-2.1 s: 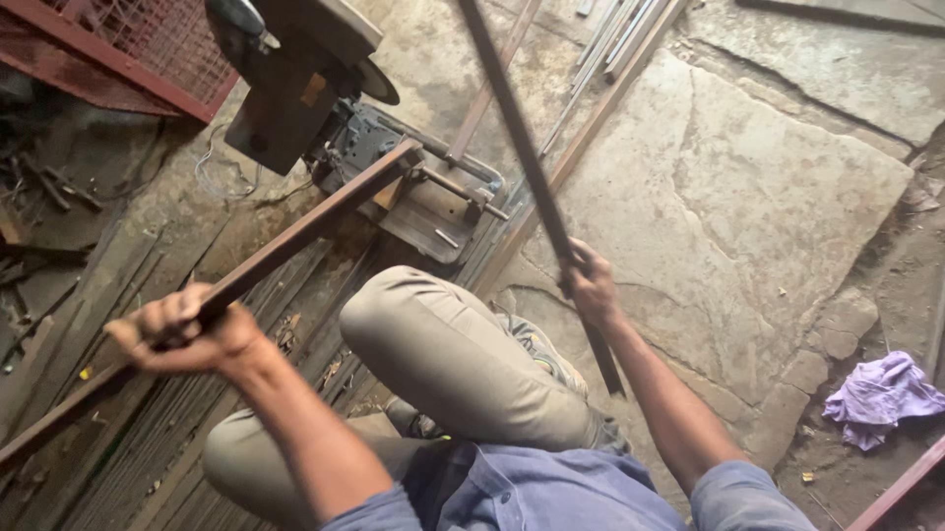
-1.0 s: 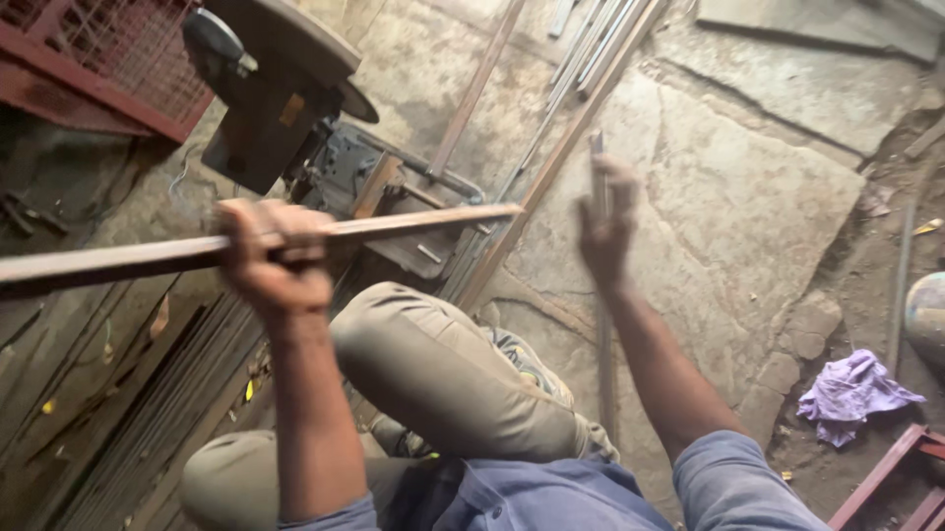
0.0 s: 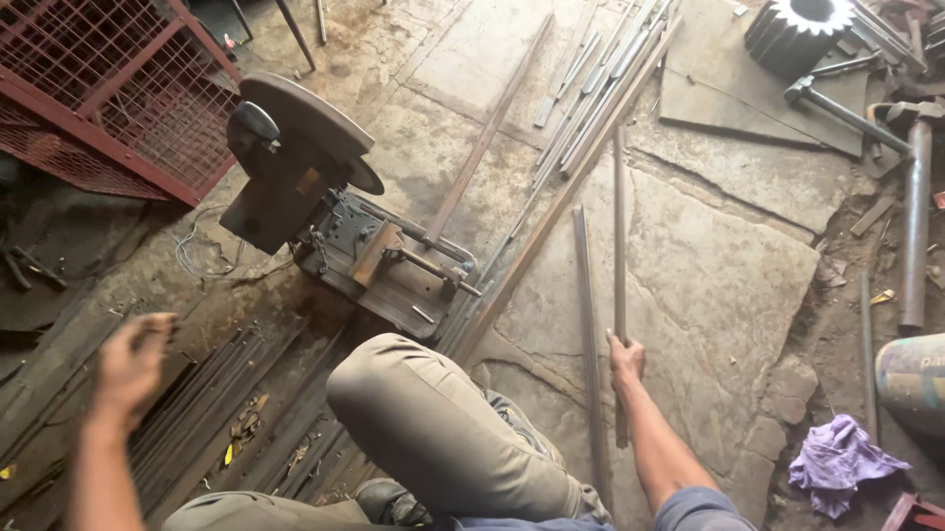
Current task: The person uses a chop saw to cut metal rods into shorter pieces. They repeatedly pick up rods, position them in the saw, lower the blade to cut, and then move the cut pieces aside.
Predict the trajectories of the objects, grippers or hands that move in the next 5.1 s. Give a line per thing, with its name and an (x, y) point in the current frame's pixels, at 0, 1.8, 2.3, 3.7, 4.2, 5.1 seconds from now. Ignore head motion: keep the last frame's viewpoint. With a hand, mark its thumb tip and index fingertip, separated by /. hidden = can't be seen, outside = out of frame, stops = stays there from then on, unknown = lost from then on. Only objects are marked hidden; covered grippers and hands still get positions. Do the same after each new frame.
rusty angle iron bar: (591, 351) (591, 351) (591, 351) (603, 346) (592, 338) (279, 314)
rusty angle iron bar: (620, 288) (635, 264) stops
left hand: (164, 317)/(167, 318) (150, 335)/(120, 358) (119, 326)/(140, 355) (276, 364)/(298, 367) (277, 370)/(296, 371) (340, 345)/(320, 321)
right hand: (606, 327)/(613, 336) outside outside (602, 348)/(610, 343) (594, 320)/(589, 334) (349, 312)/(356, 290)

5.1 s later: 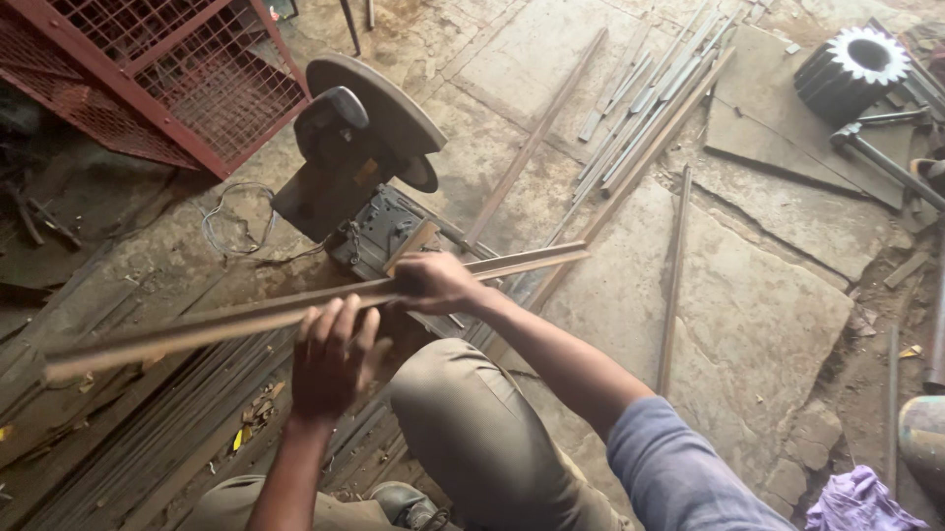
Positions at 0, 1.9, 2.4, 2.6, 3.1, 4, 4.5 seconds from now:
rusty angle iron bar: (340, 302) (323, 332) (322, 342) (326, 339) stops
chop saw: (351, 150) hidden (374, 224) (380, 230) (381, 235) (381, 229) (391, 230)
left hand: (385, 339)/(371, 312) (325, 350)/(303, 347) (327, 348)/(304, 349) (327, 350)/(304, 351) (325, 350)/(303, 353) (331, 350)/(309, 352) (331, 351)/(313, 357)

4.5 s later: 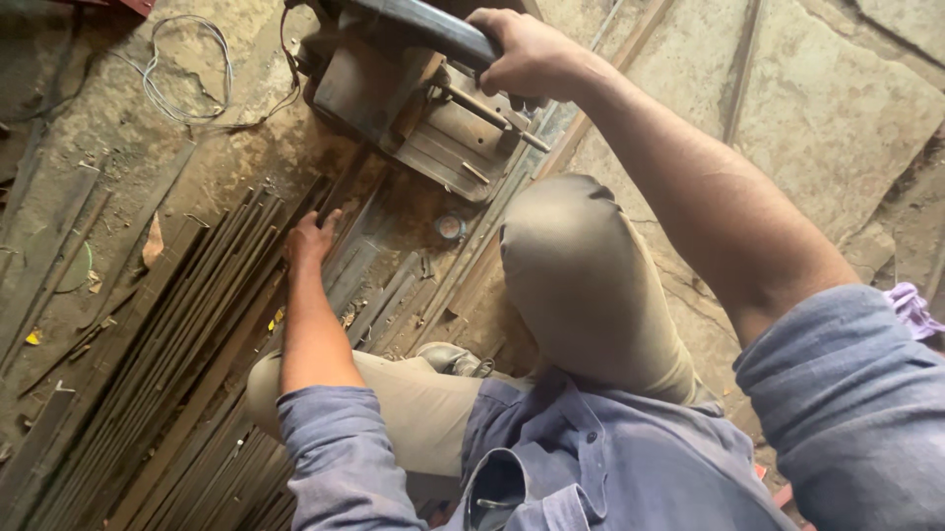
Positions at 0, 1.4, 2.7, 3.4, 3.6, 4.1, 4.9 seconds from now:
chop saw: (391, 59) (396, 6) (399, 13) (401, 11) (404, 12) (405, 8) (405, 16)
right hand: (489, 89)/(465, 27) (492, 103)/(473, 56) (496, 107)/(476, 56) (500, 111)/(479, 55) (502, 110)/(482, 52) stops

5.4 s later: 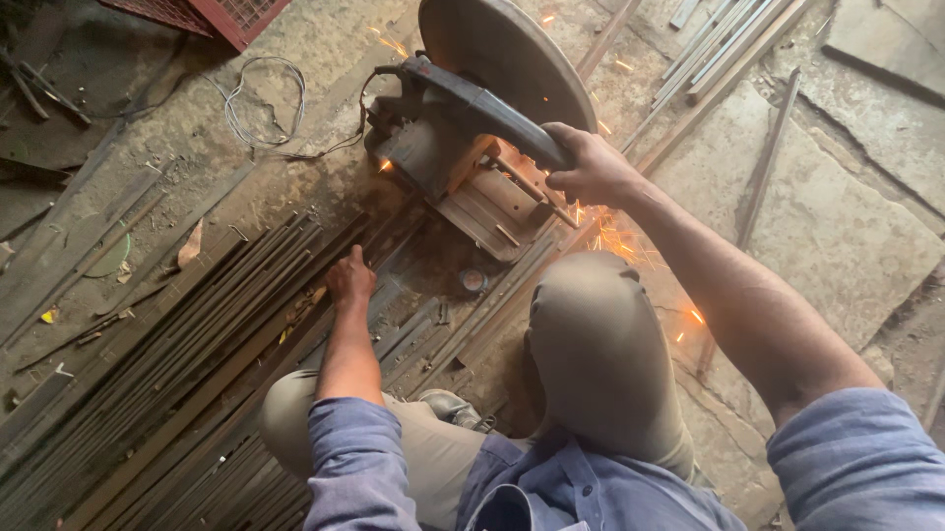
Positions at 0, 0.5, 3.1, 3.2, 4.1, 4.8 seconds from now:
chop saw: (478, 100) (479, 100) hidden (434, 75) (475, 108) (477, 113)
left hand: (365, 264)/(357, 255) (363, 265)/(357, 256) (381, 258)/(355, 255) (381, 255)/(353, 255) stops

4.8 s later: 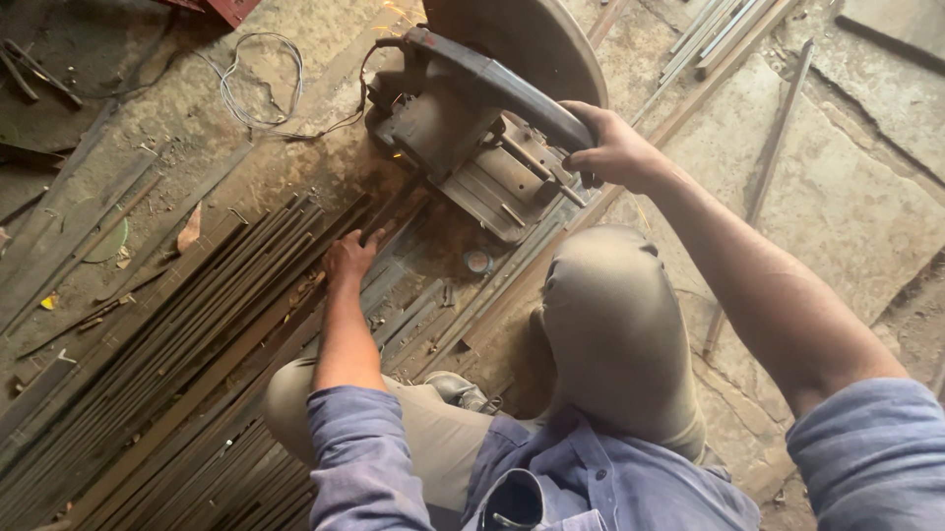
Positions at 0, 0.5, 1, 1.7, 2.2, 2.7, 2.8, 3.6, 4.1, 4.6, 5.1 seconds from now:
rusty angle iron bar: (378, 224) (379, 222) (380, 219) (378, 225) (147, 253) (316, 118) (378, 145) (407, 196) (378, 221) stops
chop saw: (478, 86) (478, 84) (478, 82) (434, 48) (407, 41) (407, 41) (407, 41) (407, 41) (407, 41) (393, 60) (423, 89)
left hand: (382, 231)/(358, 230) (383, 233)/(358, 230) (384, 232)/(358, 230) (382, 233)/(355, 232) (268, 215)/(244, 212) (323, 197)/(359, 166) (353, 207)/(376, 182) (392, 226)/(373, 211) (383, 226)/(358, 229) (377, 225)/(355, 235) (377, 220)/(357, 230)
right hand: (569, 164)/(553, 100) (568, 167)/(548, 104) (567, 169)/(547, 108) (477, 2)/outside (325, 150)/(278, 96) (329, 226)/(320, 205) (340, 223)/(340, 207) (385, 199)/(377, 210) (337, 128)/(341, 71) (461, 27)/(470, 1) (507, 127)/(502, 92)

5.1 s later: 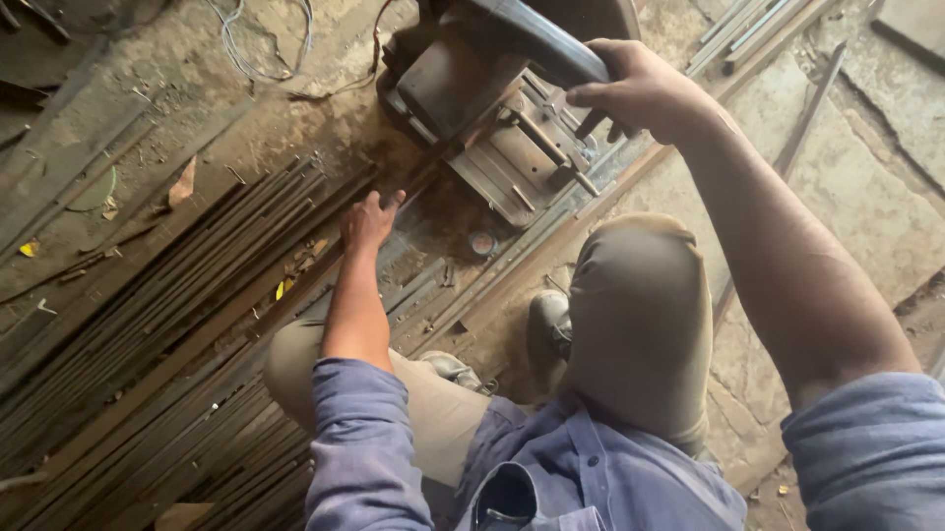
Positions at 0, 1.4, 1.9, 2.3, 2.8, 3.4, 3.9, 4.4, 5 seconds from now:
chop saw: (487, 52) (510, 72) (514, 62) (512, 68) (515, 68) (521, 68) stops
left hand: (402, 192)/(379, 200) (406, 197)/(381, 200) (405, 198)/(380, 200) (406, 198)/(381, 202) (393, 214)/(377, 210) (396, 209)/(382, 212) (402, 213)/(384, 218) (399, 212)/(385, 215) (392, 216)/(382, 219)
right hand: (573, 102)/(569, 65) (589, 137)/(583, 91) (582, 123)/(578, 82) (586, 139)/(581, 97) (589, 138)/(584, 93) (589, 136)/(580, 88) (588, 138)/(576, 91) (585, 144)/(573, 98) (589, 145)/(580, 98)

